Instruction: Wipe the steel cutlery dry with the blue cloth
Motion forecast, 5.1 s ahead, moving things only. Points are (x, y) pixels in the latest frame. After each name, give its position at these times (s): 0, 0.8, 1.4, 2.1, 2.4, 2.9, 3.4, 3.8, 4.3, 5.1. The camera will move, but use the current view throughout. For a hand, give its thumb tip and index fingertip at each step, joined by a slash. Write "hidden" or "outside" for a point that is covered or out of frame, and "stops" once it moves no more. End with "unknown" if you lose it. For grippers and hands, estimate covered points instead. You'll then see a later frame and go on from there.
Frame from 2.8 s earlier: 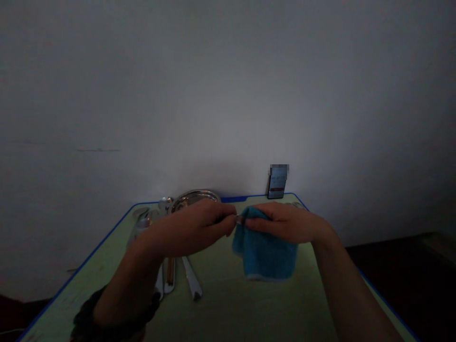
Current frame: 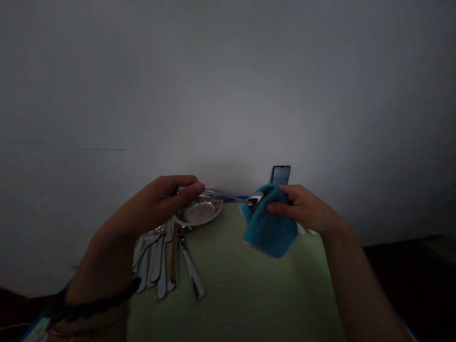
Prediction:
blue cloth: (270, 224) (265, 239) (275, 238) (260, 245) (271, 228) (257, 219) (256, 197) (255, 216) (259, 231) (256, 236)
steel spoon: (225, 196) (232, 209) (241, 214) (238, 209) (236, 206) (234, 202) (232, 199) (235, 201) (232, 203) (227, 207)
left hand: (204, 191)/(195, 209) (214, 199)/(208, 214) (234, 211)/(222, 225) (244, 214)/(228, 231) (223, 202)/(212, 220) (233, 213)/(228, 229) (229, 206)/(226, 217) (233, 208)/(230, 217) (232, 218)/(228, 229) (224, 205)/(207, 210)
right hand: (267, 210)/(258, 205) (255, 233)/(251, 226) (256, 219)/(257, 218) (247, 225)/(249, 229) (264, 213)/(258, 213) (253, 214)/(256, 213) (271, 183)/(258, 184) (253, 197)/(253, 205) (246, 212)/(251, 217) (255, 219)/(248, 213)

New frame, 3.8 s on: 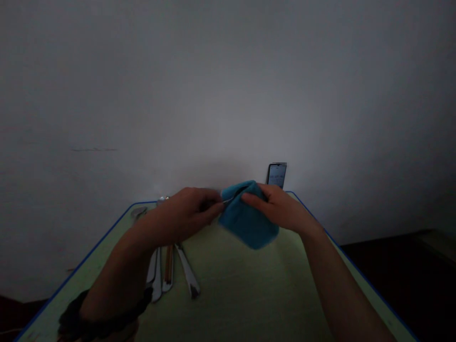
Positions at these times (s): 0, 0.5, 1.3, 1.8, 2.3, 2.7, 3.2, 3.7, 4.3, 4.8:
blue cloth: (249, 216) (252, 230) (250, 236) (261, 237) (255, 220) (260, 231) (241, 205) (244, 254) stops
steel spoon: (227, 201) (224, 204) (219, 207) (219, 203) (221, 196) (222, 201) (219, 184) (231, 187) (290, 178) (277, 228)
left hand: (225, 208)/(223, 218) (224, 218)/(220, 230) (216, 206)/(199, 210) (223, 205)/(210, 209) (218, 198)/(205, 207) (226, 204)/(211, 207) (222, 185)/(208, 194) (222, 189)/(216, 204) (254, 218)/(248, 226) (253, 245)/(248, 245)
right hand: (245, 196)/(246, 205) (238, 212)/(244, 216) (247, 218)/(241, 213) (244, 205)/(250, 213) (251, 201)/(245, 196) (245, 198)/(253, 210) (251, 181)/(241, 176) (238, 204)/(230, 194) (287, 167)/(279, 180) (269, 216)/(271, 216)

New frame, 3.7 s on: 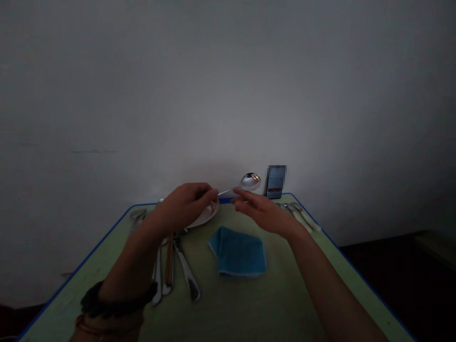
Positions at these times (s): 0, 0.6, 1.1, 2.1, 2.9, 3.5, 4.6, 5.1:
blue cloth: (239, 253) (239, 253) (239, 253) (239, 253) (221, 247) (219, 246) (238, 237) (252, 227)
steel spoon: (229, 190) (287, 181) (276, 230) (279, 216) (277, 227) stops
round steel soup spoon: hidden hidden hidden hidden hidden (140, 256) (178, 281) (170, 295)
left hand: (220, 192)/(215, 207) (252, 220)/(246, 228) (251, 246)/(246, 246) (249, 250)/(244, 251) (167, 244)/(162, 236) (165, 251)/(161, 242) (194, 255)/(195, 250) (194, 260)/(196, 254)
right hand: (236, 206)/(229, 196) (283, 171)/(276, 182) (267, 218)/(269, 217) (280, 213)/(279, 216) (222, 274)/(221, 245) (224, 268)/(219, 246) (260, 225)/(251, 225) (269, 222)/(264, 219)

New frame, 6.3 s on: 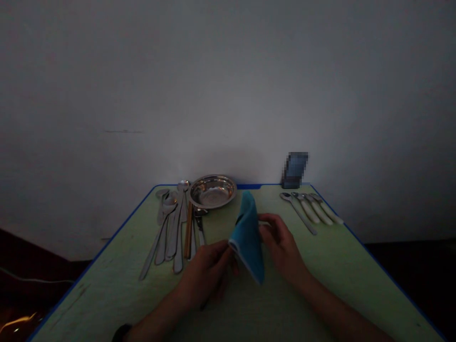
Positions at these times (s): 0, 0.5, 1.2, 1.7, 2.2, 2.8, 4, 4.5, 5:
blue cloth: (248, 236) (255, 228) (262, 249) (252, 240) (251, 239) (265, 254) (255, 234) (267, 239) (265, 245)
round steel soup spoon: (225, 263) (242, 255) (219, 228) (219, 230) (219, 230) (229, 235) hidden (243, 254) (241, 249)
left hand: (239, 249)/(238, 272) (244, 258)/(246, 277) (224, 233)/(231, 241) (223, 234)/(232, 230) (222, 235)/(229, 231) (230, 242)/(231, 262) (241, 265)/(238, 286) (240, 263)/(235, 283) (237, 259)/(233, 280)
right hand: (261, 231)/(255, 221) (273, 214)/(266, 212) (270, 221)/(262, 213) (250, 266)/(255, 263) (250, 275)/(251, 274) (268, 233)/(274, 237) (267, 221)/(262, 217) (272, 216)/(264, 216) (277, 222)/(268, 224)

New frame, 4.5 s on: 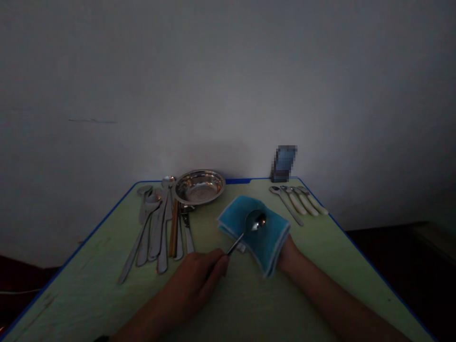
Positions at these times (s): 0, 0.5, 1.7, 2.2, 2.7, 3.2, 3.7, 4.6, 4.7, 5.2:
round steel soup spoon: (232, 250) (229, 245) (233, 242) (234, 226) (231, 227) stops
left hand: (228, 259)/(223, 280) (225, 255)/(221, 276) (227, 251)/(230, 241) (226, 235)/(229, 223) (222, 237)/(227, 231) (224, 239)/(227, 234) stops
right hand: (261, 211)/(252, 211) (265, 216)/(256, 219) (256, 212)/(258, 225) (260, 206)/(255, 211) (252, 216)/(250, 213) (252, 215)/(250, 216) (251, 216)/(250, 217) (252, 215)/(250, 217) (253, 214)/(250, 218) (256, 211)/(252, 220)

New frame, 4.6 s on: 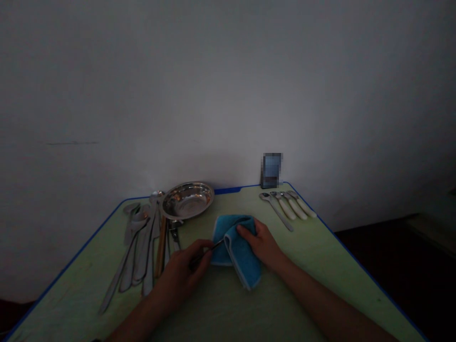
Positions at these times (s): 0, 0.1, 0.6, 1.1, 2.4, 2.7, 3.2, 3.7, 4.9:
blue cloth: (237, 247) (237, 246) (237, 246) (238, 249) (239, 250) (239, 251) (239, 251) (240, 251) (243, 239)
round steel soup spoon: (218, 243) (218, 244) (218, 244) (219, 244) (219, 245) (219, 245) (220, 244) (220, 243) (223, 230)
left hand: (211, 253)/(214, 249) (210, 253)/(214, 249) (210, 254)/(214, 249) (211, 255)/(214, 250) (211, 256)/(215, 246) (213, 255)/(217, 246) (214, 257)/(219, 247) (214, 257)/(218, 247) (205, 247)/(209, 237)
right hand: (239, 226)/(237, 229) (240, 225)/(238, 229) (242, 222)/(239, 231) (238, 227)/(238, 231) (238, 226)/(238, 230) (238, 228)/(238, 231) (237, 231)/(236, 229) (237, 231)/(237, 229) (246, 222)/(246, 219)

